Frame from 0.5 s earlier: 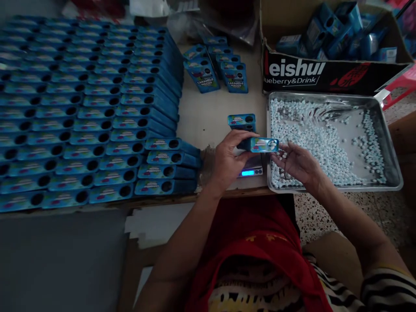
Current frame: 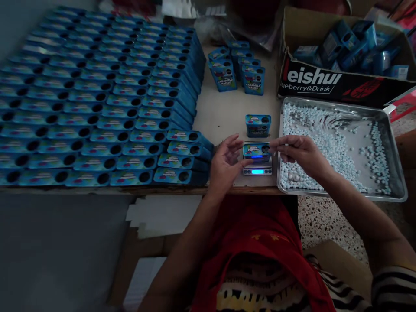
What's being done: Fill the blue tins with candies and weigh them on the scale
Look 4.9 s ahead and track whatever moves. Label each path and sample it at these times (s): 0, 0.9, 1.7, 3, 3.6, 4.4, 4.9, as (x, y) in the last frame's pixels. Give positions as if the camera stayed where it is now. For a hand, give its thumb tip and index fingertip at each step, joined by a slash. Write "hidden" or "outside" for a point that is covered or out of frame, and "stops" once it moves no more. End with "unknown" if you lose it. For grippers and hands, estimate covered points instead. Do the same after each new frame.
blue candy tin: (256, 152) (256, 152) (256, 152) (197, 128) (193, 128) stops
blue candy tin: (258, 125) (258, 125) (258, 125) (258, 125) (258, 125) (263, 150) (306, 144)
left hand: (253, 160)/(239, 137) (220, 159)/(214, 148) (234, 158)/(230, 146) (216, 150)/(220, 129) (226, 156)/(231, 135) (255, 155)/(257, 141) (306, 137)/(316, 139)
right hand: (275, 147)/(271, 146) (265, 141)/(260, 137) (263, 132)/(263, 141) (285, 149)/(289, 145) (299, 157)/(300, 155) (289, 155)/(289, 151) (311, 142)/(303, 143)

